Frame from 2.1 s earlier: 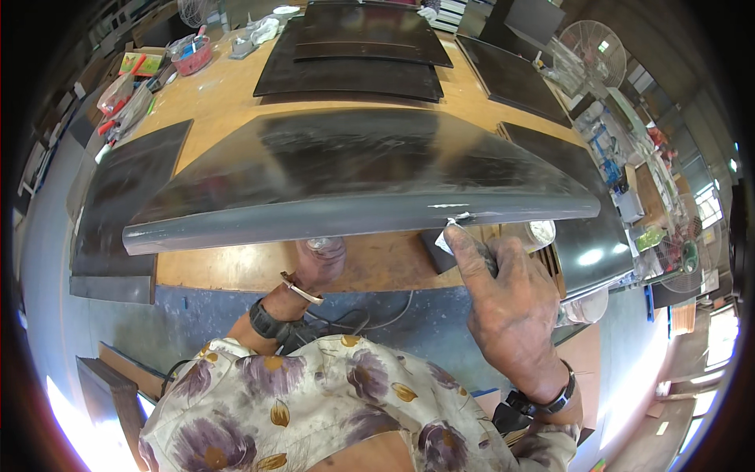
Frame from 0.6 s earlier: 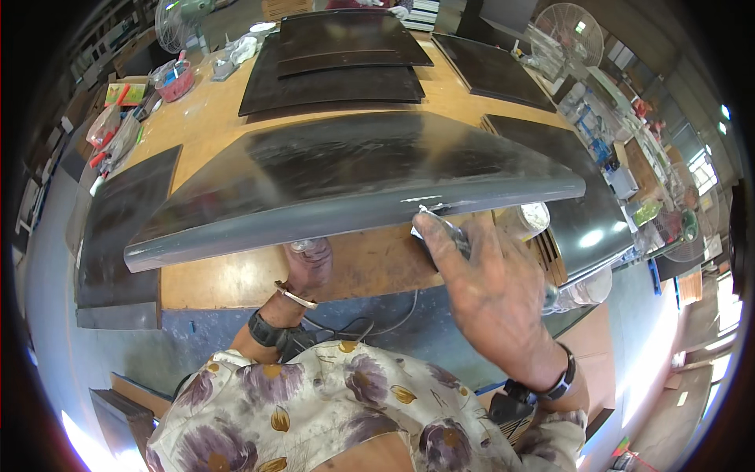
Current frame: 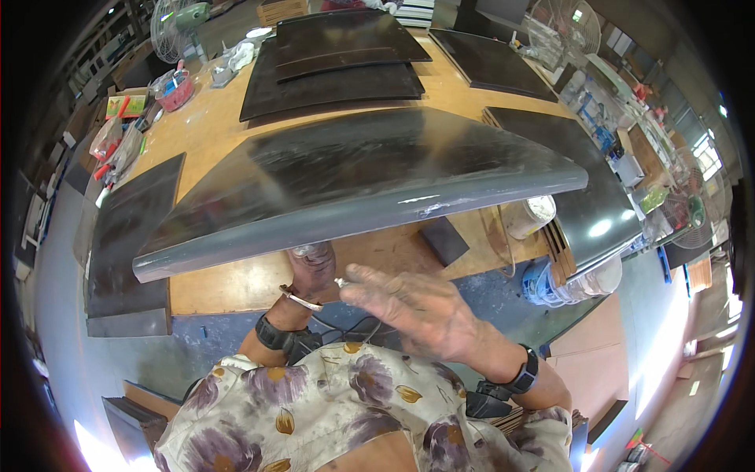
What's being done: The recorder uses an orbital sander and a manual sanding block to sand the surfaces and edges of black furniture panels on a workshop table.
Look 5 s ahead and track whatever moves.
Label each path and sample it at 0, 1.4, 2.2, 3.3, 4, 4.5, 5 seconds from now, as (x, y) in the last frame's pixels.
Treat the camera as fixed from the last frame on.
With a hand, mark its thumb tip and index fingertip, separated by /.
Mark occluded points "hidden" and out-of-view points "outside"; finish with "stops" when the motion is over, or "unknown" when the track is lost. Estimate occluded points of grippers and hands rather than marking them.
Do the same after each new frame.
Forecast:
large glossy black furniture panel: (357, 177) (387, 157) (349, 173) (363, 163) (352, 150) (359, 159) (345, 168)
metal putty knife: (352, 287) (487, 235) stops
dark gray sanding block: (444, 241) (440, 241) (480, 255) (409, 211) (524, 188) (476, 180) (584, 228)
left hand: (292, 233)/(312, 226) (248, 223)/(281, 178) (309, 215)/(325, 211) (300, 208)/(318, 196) (282, 208)/(322, 180) (302, 203)/(338, 187) (289, 222)/(332, 182)
right hand: (410, 302)/(361, 272) (406, 244)/(418, 220) (473, 293)/(480, 244) (421, 242)/(388, 223) (502, 219)/(513, 174) (475, 201)/(462, 174) (596, 221)/(595, 210)

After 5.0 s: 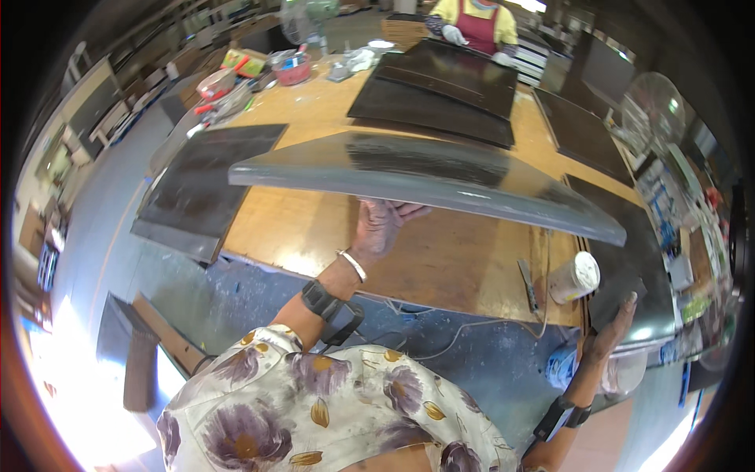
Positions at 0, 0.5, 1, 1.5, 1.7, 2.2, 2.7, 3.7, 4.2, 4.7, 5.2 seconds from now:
large glossy black furniture panel: (425, 175) (388, 200) (398, 233) (385, 242) (395, 241) (382, 233) (379, 214) (362, 248) (398, 230) (400, 231) (393, 247)
dark gray sanding block: (616, 303) (607, 297) (550, 332) (482, 343) (448, 328) (434, 307) (420, 274) (479, 300) (533, 356) (523, 259) (525, 257)
left hand: (367, 198)/(411, 185) (358, 249)/(390, 228) (334, 269)/(367, 270) (342, 304)/(365, 303) (311, 294)/(330, 287) (337, 271)/(357, 271) (362, 245)/(385, 227) (314, 284)/(342, 266) (267, 276)/(286, 275) (265, 270)/(274, 271) (260, 261)/(242, 263)
right hand: (628, 296)/(631, 290) (610, 290)/(622, 274) (533, 339)/(569, 315) (474, 361)/(486, 329) (441, 347)/(449, 312) (408, 342)/(441, 287) (417, 290)/(403, 256) (474, 324)/(478, 276) (536, 345)/(542, 336) (516, 247)/(533, 243) (525, 264)/(538, 251)

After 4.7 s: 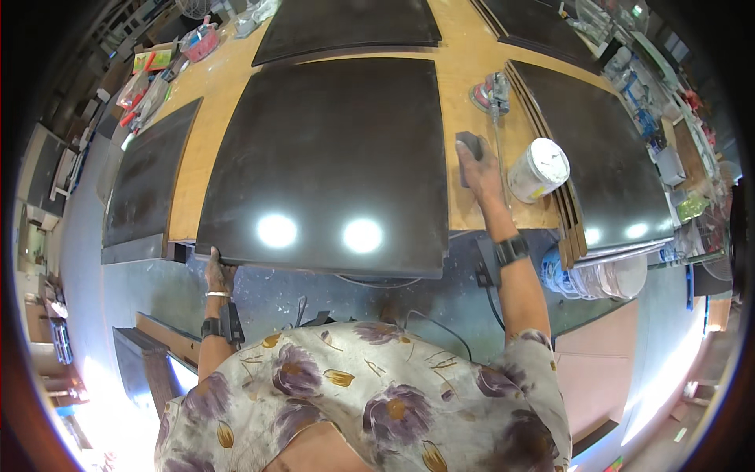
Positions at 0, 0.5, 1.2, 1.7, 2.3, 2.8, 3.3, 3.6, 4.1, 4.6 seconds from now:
large glossy black furniture panel: (336, 159) (337, 178) (332, 173) (332, 171) (326, 164) (319, 160) (296, 164) (272, 170) (268, 177) (273, 172)
dark gray sanding block: (470, 157) (477, 155) (473, 154) (520, 102) (520, 109) (521, 117) hidden hidden hidden hidden
red and silver orbital sander: (491, 94) (491, 94) (491, 94) (491, 94) (493, 103) (422, 149) (302, 229) (207, 244) (209, 239) (406, 227)
left hand: (212, 245)/(223, 242) (207, 238)/(195, 246) (198, 241)/(195, 251) (200, 242)/(199, 251) (207, 243)/(209, 250) (210, 241)/(211, 246) (221, 244)/(231, 239) (208, 251)/(228, 242) (203, 251)/(224, 244) (221, 251)/(231, 249)
right hand: (460, 145)/(483, 138) (480, 163)/(494, 146) (466, 155)/(470, 124) (509, 114)/(522, 93) (492, 99)/(509, 80) (438, 163)/(444, 120) (323, 234)/(318, 198) (218, 247)/(203, 223) (222, 242)/(208, 217) (421, 226)/(443, 192)

